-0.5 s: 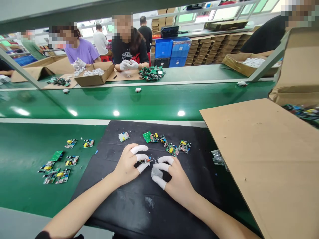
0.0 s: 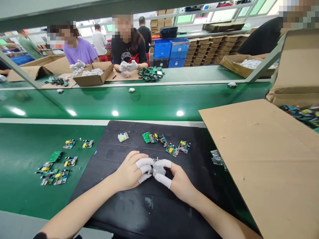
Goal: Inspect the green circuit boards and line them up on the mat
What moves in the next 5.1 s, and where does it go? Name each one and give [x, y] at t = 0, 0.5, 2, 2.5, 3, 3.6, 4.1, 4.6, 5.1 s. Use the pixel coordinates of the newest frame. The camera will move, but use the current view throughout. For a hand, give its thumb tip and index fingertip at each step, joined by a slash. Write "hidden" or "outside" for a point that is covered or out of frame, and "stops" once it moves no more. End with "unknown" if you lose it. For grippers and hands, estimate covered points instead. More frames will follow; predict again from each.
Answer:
small green circuit board: [149, 171] [150, 175] [151, 183] [150, 177] [145, 166] [144, 162] [144, 163] [145, 163] [149, 165]
grey putty lump: [159, 171] [160, 172] [160, 172] [162, 170] [159, 164] [156, 173] [157, 173] [156, 173] [162, 163]
left hand: [148, 171]/[152, 168] [150, 174]/[152, 173] [149, 180]/[151, 181] [150, 176]/[150, 175] [147, 165]/[145, 166] [146, 161]/[145, 162] [146, 162]/[145, 161] [147, 163]/[146, 163] [148, 165]/[150, 163]
right hand: [155, 174]/[153, 166] [152, 176]/[154, 171] [154, 177]/[154, 172] [158, 175]/[155, 169] [158, 167]/[154, 161] [156, 180]/[149, 169] [158, 176]/[152, 161] [157, 175]/[153, 171] [161, 163]/[158, 162]

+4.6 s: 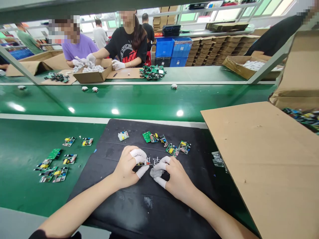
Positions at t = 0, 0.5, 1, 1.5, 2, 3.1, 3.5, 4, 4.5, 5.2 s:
small green circuit board: [145, 163] [149, 165] [148, 171] [149, 174] [150, 174] [149, 175] [148, 181] [151, 181] [149, 177] [150, 177]
grey putty lump: [156, 173] [162, 163] [158, 171] [160, 172] [162, 175] [160, 177] [158, 178] [159, 180] [159, 179] [163, 173]
left hand: [147, 163]/[146, 163] [148, 164]/[150, 163] [149, 171]/[151, 171] [151, 172]/[153, 172] [149, 171]/[151, 171] [149, 173]/[149, 173] [144, 177]/[148, 180] [148, 178]/[150, 177] [148, 174]/[150, 174] [152, 179]/[152, 174]
right hand: [156, 175]/[153, 171] [161, 164]/[158, 162] [156, 173]/[155, 167] [156, 174]/[155, 169] [162, 174]/[158, 172] [159, 176]/[156, 174] [155, 180]/[154, 177] [156, 180]/[155, 180] [159, 178]/[156, 180] [163, 170]/[160, 171]

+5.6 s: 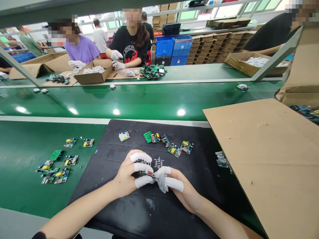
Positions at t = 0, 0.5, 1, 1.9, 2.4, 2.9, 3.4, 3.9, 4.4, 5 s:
small green circuit board: [149, 174] [150, 171] [152, 174] [154, 182] [153, 184] [155, 187] [153, 182] [154, 175] [146, 175] [147, 176]
grey putty lump: [162, 183] [163, 172] [164, 170] [162, 174] [160, 176] [162, 178] [166, 170] [164, 169] [161, 167] [163, 170]
left hand: [152, 178]/[152, 171] [151, 172]/[153, 169] [153, 177]/[157, 173] [146, 180]/[152, 180] [145, 177]/[153, 180] [145, 183]/[152, 187] [141, 181]/[149, 185] [147, 174]/[154, 171] [148, 180]/[152, 169] [145, 180]/[147, 168]
right hand: [162, 177]/[160, 182] [164, 166]/[163, 173] [166, 168]/[161, 163] [163, 176]/[159, 155] [157, 179]/[155, 172] [160, 182]/[157, 172] [170, 168]/[162, 160] [165, 167]/[160, 159] [160, 169]/[160, 162] [164, 173]/[159, 170]

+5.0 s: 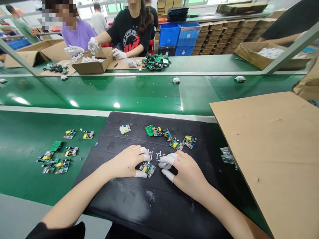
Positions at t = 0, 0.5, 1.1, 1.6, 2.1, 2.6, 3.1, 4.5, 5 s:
small green circuit board: [148, 169] [147, 167] [148, 168] [148, 169] [147, 169] [147, 169] [147, 170] [155, 181] [155, 178]
grey putty lump: [165, 164] [154, 168] [155, 168] [158, 169] [157, 171] [166, 164] [160, 169] [173, 179] [171, 174]
left hand: [146, 173]/[148, 161] [147, 174]/[145, 162] [147, 173]/[143, 163] [146, 171]/[144, 164] [146, 170]/[145, 164] [146, 171]/[144, 163] [146, 172]/[144, 163] [155, 190]/[159, 173] [155, 186]/[157, 169]
right hand: [165, 167]/[161, 163] [157, 169]/[149, 167] [155, 169]/[150, 166] [156, 169]/[153, 168] [157, 172]/[151, 172] [162, 163]/[159, 161] [158, 169]/[153, 168] [176, 181]/[171, 174] [173, 172]/[168, 167]

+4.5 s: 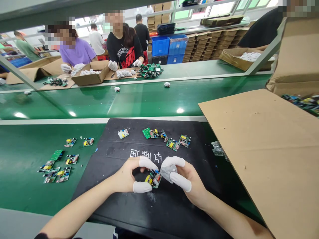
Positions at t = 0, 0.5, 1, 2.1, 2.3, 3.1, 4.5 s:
small green circuit board: [153, 179] [153, 176] [152, 173] [153, 176] [154, 175] [153, 171] [148, 156]
grey putty lump: [168, 173] [166, 169] [165, 169] [164, 170] [164, 169] [164, 166] [162, 161]
left hand: [153, 185]/[156, 171] [153, 183]/[154, 168] [155, 180]/[150, 164] [159, 186]/[151, 168] [158, 184]/[150, 166] [157, 178]/[149, 164] [148, 161]/[148, 148]
right hand: [169, 174]/[166, 170] [167, 166]/[163, 164] [165, 168]/[161, 163] [162, 167]/[161, 166] [162, 166]/[161, 164] [165, 162]/[161, 158] [163, 160]/[161, 149]

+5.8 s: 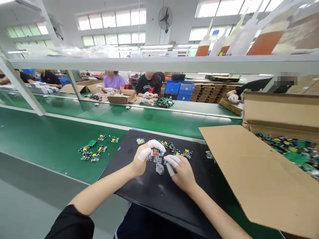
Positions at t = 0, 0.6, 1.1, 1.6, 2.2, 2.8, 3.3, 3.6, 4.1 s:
small green circuit board: [157, 153] [181, 192] [175, 163] [163, 154] [133, 133] [127, 131] [170, 135] [190, 141] [192, 143]
left hand: [154, 146]/[163, 150] [178, 175]/[189, 189] [170, 156]/[177, 168] [159, 146]/[168, 159] [137, 129]/[135, 131] [133, 131]/[130, 130] [172, 136]/[174, 131] [192, 143]/[191, 139] [196, 153]/[187, 146]
right hand: [170, 161]/[164, 156] [186, 193]/[188, 189] [176, 164]/[176, 160] [172, 160]/[170, 148] [162, 172]/[158, 161] [162, 173]/[159, 157] [163, 170]/[159, 159] [162, 174]/[159, 160] [161, 176]/[158, 161]

